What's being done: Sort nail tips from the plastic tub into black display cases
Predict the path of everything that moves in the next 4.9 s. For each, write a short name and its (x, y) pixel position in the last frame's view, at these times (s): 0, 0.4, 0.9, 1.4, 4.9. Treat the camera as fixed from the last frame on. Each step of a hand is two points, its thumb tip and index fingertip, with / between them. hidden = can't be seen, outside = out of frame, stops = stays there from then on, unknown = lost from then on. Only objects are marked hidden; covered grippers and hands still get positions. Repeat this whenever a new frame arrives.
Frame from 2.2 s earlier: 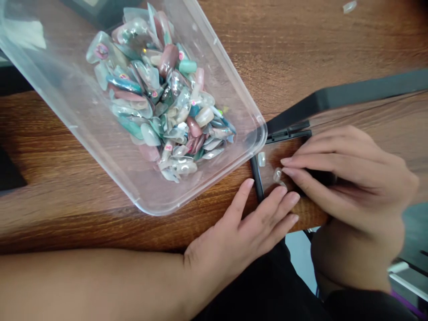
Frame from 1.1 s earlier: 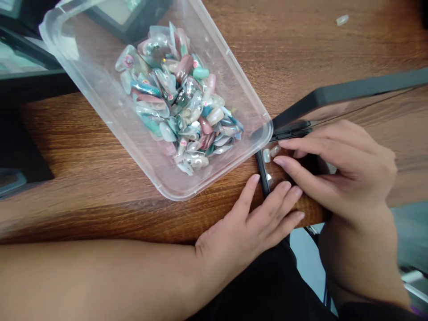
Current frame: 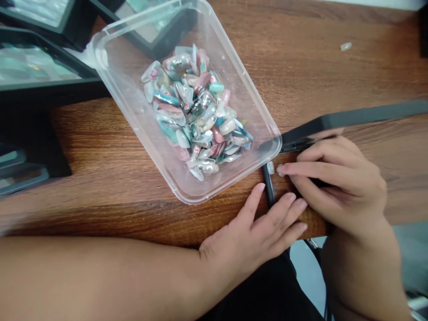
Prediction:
right hand: (289, 170)/(280, 173) (289, 171)/(286, 163) (329, 209)/(322, 214) unknown

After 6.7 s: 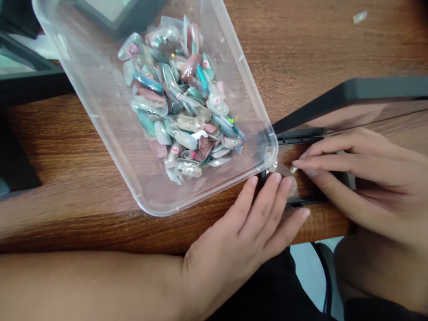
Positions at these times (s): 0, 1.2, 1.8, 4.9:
small translucent silvery nail tip: (294, 169) (278, 164) (277, 161) (327, 203)
left hand: (272, 245)/(307, 208) (271, 245)/(295, 206) (269, 235)/(292, 203) (270, 236)/(300, 214)
right hand: (310, 169)/(298, 171) (288, 172)/(287, 172) (285, 164)/(282, 149) (341, 216)/(330, 214)

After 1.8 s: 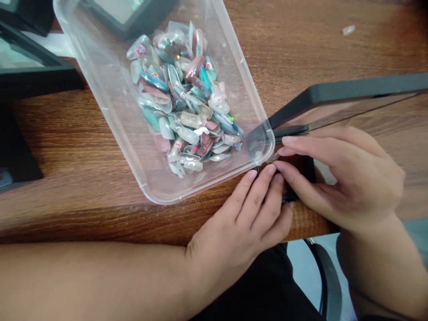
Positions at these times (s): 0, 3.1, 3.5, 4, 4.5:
small translucent silvery nail tip: (274, 158) (319, 193) (302, 174) (291, 160) (290, 156)
left hand: (266, 232)/(288, 199) (267, 233)/(296, 211) stops
right hand: (281, 162)/(278, 145) (331, 206)/(320, 199) (300, 159)/(295, 159) (306, 157)/(290, 157) (293, 162)/(292, 152)

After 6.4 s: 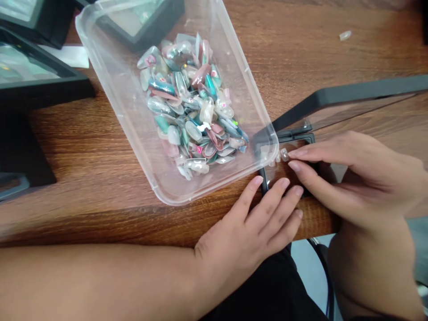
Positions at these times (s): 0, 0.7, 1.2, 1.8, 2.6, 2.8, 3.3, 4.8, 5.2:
left hand: (270, 240)/(300, 213) (278, 238)/(337, 231) (272, 254)/(311, 197) (279, 242)/(318, 209) (277, 241)/(314, 206) (274, 246)/(311, 204) (271, 252)/(307, 200) (276, 242)/(301, 205) (275, 241)/(301, 203)
right hand: (293, 164)/(292, 161) (300, 170)/(276, 163) (297, 168)/(275, 161) (303, 164)/(288, 164) (306, 165)/(291, 160) (304, 163)/(290, 161) (295, 166)/(273, 155) unknown

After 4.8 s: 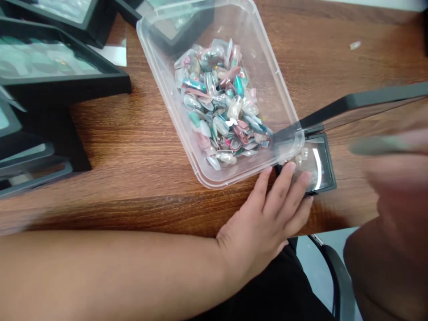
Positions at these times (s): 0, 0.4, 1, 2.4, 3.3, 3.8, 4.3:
small translucent silvery nail tip: (303, 155) (303, 155) (292, 163) hidden (306, 152) stops

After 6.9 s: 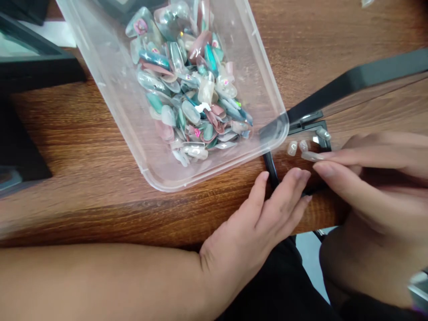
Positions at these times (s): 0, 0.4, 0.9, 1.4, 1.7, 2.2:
long translucent grey nail tip: (312, 157) (288, 152) (290, 150) hidden hidden hidden
right hand: (309, 164)/(317, 162) (295, 159)/(297, 159) (290, 160)/(290, 160) (274, 156)/(274, 155) (280, 155)/(282, 164) (288, 154)/(293, 156)

